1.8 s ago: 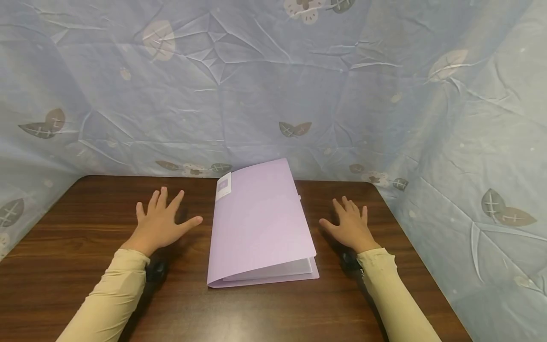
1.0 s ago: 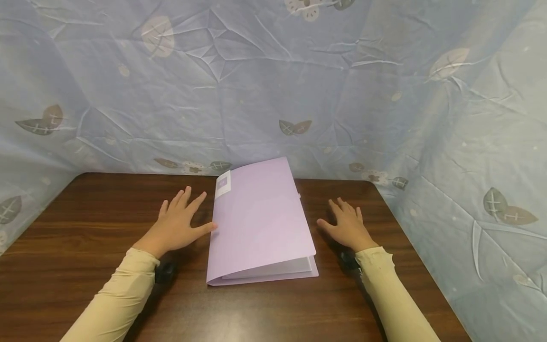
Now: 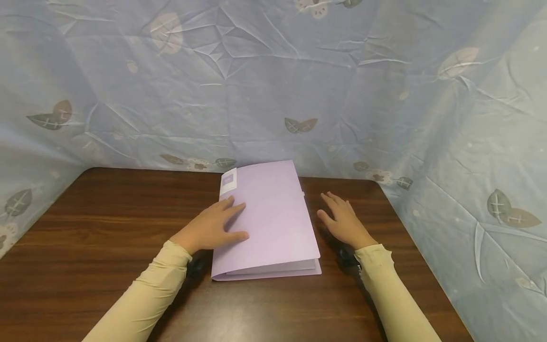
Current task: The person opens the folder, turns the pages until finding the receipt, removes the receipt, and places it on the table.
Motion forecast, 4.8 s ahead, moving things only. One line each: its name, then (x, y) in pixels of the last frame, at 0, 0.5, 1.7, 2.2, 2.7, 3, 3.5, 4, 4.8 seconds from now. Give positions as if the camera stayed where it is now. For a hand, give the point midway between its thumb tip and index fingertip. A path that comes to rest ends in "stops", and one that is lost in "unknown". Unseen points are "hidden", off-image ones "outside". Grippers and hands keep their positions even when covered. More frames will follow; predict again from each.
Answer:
left hand: (245, 218) (248, 221) (285, 257) (284, 256) (281, 255) (280, 253) (280, 246) (276, 237) (270, 239)
right hand: (319, 203) (302, 212) (299, 224) (299, 225) (300, 224) (303, 224) (302, 228) stops

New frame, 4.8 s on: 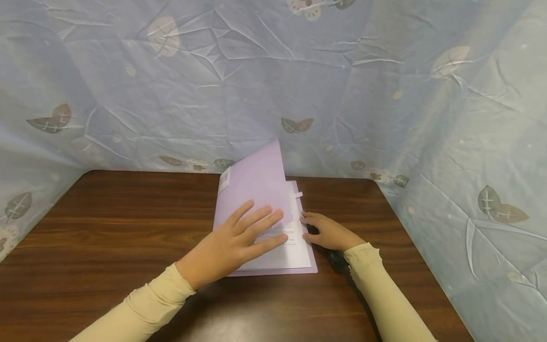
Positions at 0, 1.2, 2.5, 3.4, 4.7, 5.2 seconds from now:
purple folder: (258, 215) (222, 218) (214, 223) (230, 227) (236, 229) (236, 228)
white printed page: (286, 249) (286, 249) (286, 249) (278, 222) stops
left hand: (266, 237) (192, 228) (179, 237) (187, 238) (192, 240) (192, 239)
right hand: (301, 227) (301, 227) (302, 227) (314, 226) (310, 192) (303, 193)

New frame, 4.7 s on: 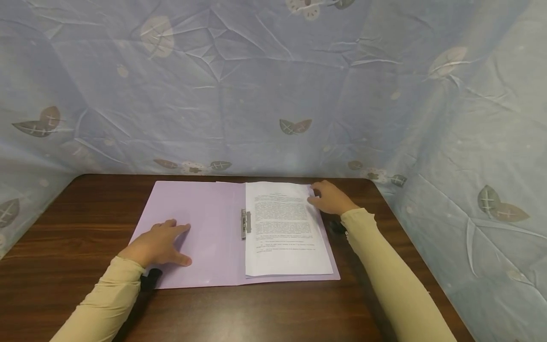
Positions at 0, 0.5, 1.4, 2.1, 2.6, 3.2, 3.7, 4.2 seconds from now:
right hand: (309, 193) (301, 193) (302, 195) (307, 192) (309, 199) (311, 208) (312, 211) (315, 209)

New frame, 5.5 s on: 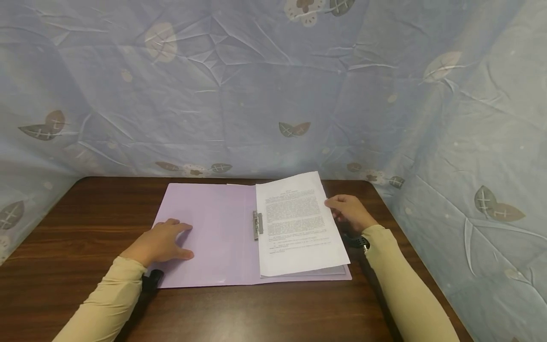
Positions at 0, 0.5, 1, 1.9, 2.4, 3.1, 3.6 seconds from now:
white printed page: (296, 223) (296, 220) (288, 219) (267, 221) (243, 218) (230, 227) (231, 226)
left hand: (192, 242) (192, 242) (192, 243) (192, 239) (200, 218) (205, 226) (200, 227)
right hand: (325, 205) (320, 195) (303, 186) (256, 187) (228, 193) (208, 203) (251, 194)

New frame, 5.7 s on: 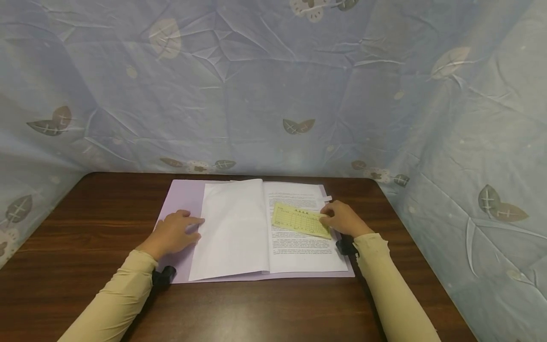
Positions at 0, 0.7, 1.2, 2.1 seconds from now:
yellow receipt: (302, 220) (299, 222) (326, 210) (360, 212)
right hand: (321, 217) (325, 216) (347, 197) (378, 202)

